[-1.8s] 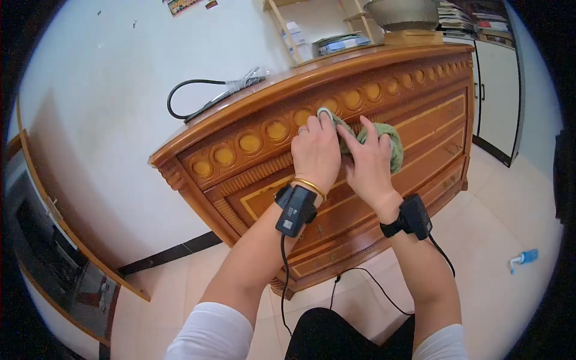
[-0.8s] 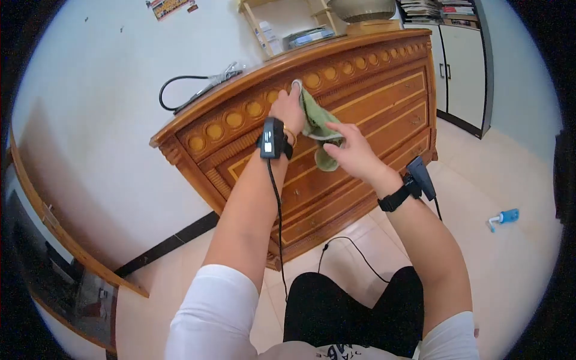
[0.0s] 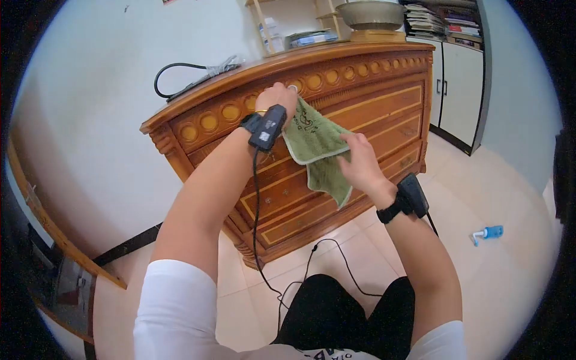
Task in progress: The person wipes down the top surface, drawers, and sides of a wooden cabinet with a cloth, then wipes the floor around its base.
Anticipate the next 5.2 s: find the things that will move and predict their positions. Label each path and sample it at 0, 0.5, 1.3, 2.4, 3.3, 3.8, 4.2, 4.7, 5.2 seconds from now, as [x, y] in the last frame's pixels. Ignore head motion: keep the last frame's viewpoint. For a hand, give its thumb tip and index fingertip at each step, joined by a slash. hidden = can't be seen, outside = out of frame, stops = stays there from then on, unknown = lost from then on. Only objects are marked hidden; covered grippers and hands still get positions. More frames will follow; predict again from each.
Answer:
green cloth with white trim: [318, 144] [323, 143] [310, 114] [313, 118] [326, 107] [338, 110] [335, 113] [312, 112] [312, 116]
left hand: [285, 103]/[286, 95] [271, 115]/[274, 107] [305, 134]/[300, 127] [308, 128]/[304, 118] [335, 122]/[330, 113] [339, 124]/[335, 113] [336, 128]/[330, 119] [320, 133]/[314, 120] [307, 139]/[301, 130]
right hand: [342, 156]/[343, 137] [355, 138]/[353, 131] [321, 87]/[322, 79] [321, 94]/[321, 93] [329, 85]/[330, 80] [348, 85]/[342, 77] [337, 88]/[336, 83] [325, 92]/[321, 86] [316, 84]/[311, 83]

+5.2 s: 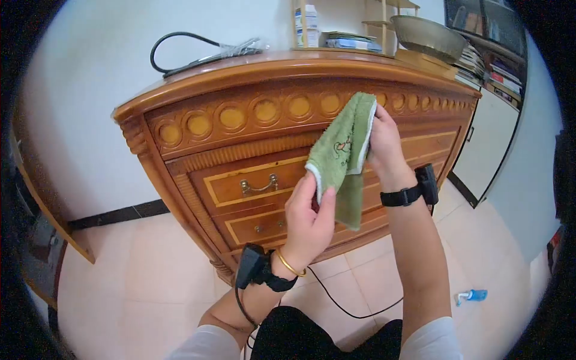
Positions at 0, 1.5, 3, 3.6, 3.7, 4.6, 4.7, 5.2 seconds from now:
green cloth with white trim: [345, 153] [395, 154] [374, 204] [393, 145] [387, 140] stops
left hand: [332, 188]/[326, 170] [387, 181]/[385, 163] [376, 183]/[378, 168] [358, 138]/[373, 115] [352, 117]/[369, 84] [341, 122]/[354, 96] stops
right hand: [359, 108]/[353, 103] [411, 118]/[409, 108] [376, 250]/[379, 253] [423, 115]/[423, 98] [413, 115]/[414, 97] [425, 118]/[420, 107] [426, 115]/[420, 104] [412, 109]/[410, 103]

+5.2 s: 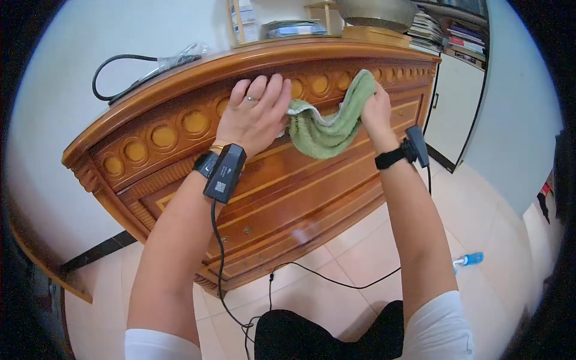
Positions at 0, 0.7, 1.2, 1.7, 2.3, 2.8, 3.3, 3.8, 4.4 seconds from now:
green cloth with white trim: [335, 128] [369, 133] [370, 118] [383, 104] [390, 100] [385, 97] [375, 92] [383, 125] [384, 124]
left hand: [279, 116]/[289, 84] [317, 119]/[333, 102] [344, 100]/[360, 71] [350, 104]/[344, 84] [351, 114]/[354, 93] [358, 108]/[356, 83] [356, 108]/[348, 74] [370, 168]/[355, 145] [382, 182]/[373, 155]
right hand: [362, 85]/[360, 79] [405, 106]/[410, 99] [390, 86]/[395, 73] [399, 95]/[393, 80] [399, 79]/[394, 77] [396, 82]/[393, 77] [375, 81]/[376, 65] [382, 105]/[375, 91] [382, 86]/[378, 77]

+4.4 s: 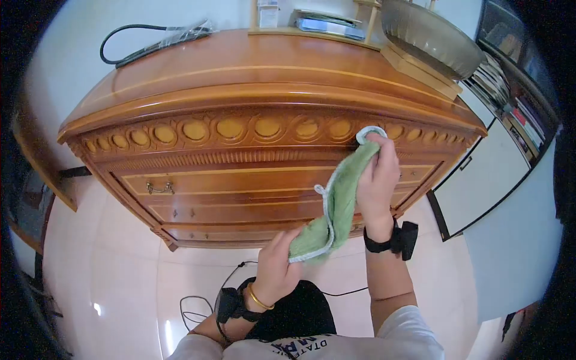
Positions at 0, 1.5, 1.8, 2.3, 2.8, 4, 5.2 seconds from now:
green cloth with white trim: [337, 202] [355, 197] [380, 193] [389, 194] [391, 178] [389, 171] [395, 173]
left hand: [296, 258]/[302, 228] [306, 247]/[313, 221] [319, 240]/[325, 215] [336, 209]/[345, 182] [360, 164]/[376, 141] [353, 152]/[370, 141] [355, 148]/[370, 138]
right hand: [370, 151]/[371, 138] [379, 161]/[381, 148] [411, 153]/[420, 142] [415, 156]/[417, 144] [416, 157]/[417, 144] [409, 152]/[417, 141] [428, 149]/[433, 140]

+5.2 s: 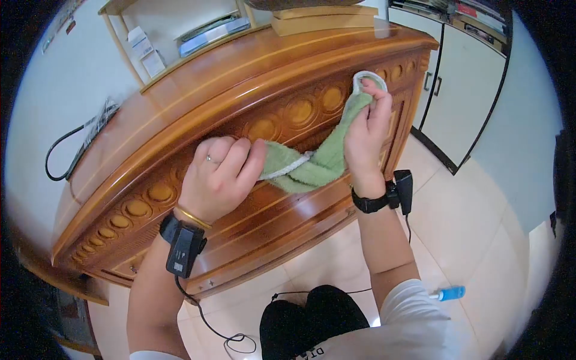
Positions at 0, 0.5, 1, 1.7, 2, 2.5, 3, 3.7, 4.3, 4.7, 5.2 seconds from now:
green cloth with white trim: [324, 160] [333, 154] [331, 156] [344, 152] [337, 143] [335, 142] [341, 145] [346, 137] [342, 154] [342, 137] [346, 133]
right hand: [364, 103]/[364, 88] [373, 111]/[366, 100] [367, 112]/[364, 99] [391, 106]/[392, 82] [388, 108]/[384, 85] [387, 91]/[384, 81] [387, 100]/[385, 84] [419, 94]/[413, 84] [388, 111]/[387, 90] [395, 91]/[398, 77] [404, 88]/[402, 78]

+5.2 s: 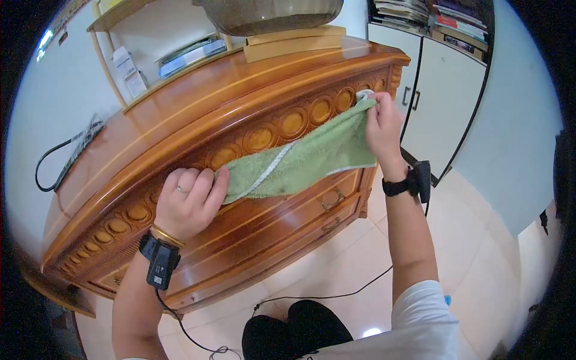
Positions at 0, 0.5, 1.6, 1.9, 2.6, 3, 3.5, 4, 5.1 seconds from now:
green cloth with white trim: [308, 157] [305, 160] [308, 155] [307, 160] [275, 287] [309, 159] [210, 228] [338, 158] [374, 122]
left hand: [214, 191]/[223, 170] [215, 192]/[223, 173] [214, 194]/[227, 172] [228, 201]/[233, 182] [296, 308]/[290, 283] [211, 272]/[188, 249] [205, 271]/[186, 246] [244, 244]/[228, 218] unknown
right hand: [372, 108]/[370, 98] [369, 114]/[369, 90] [383, 108]/[383, 95] [373, 108]/[377, 99] [291, 267]/[277, 269] [320, 149]/[334, 135] [197, 259]/[179, 247] [341, 144]/[345, 129] [373, 120]/[381, 110]

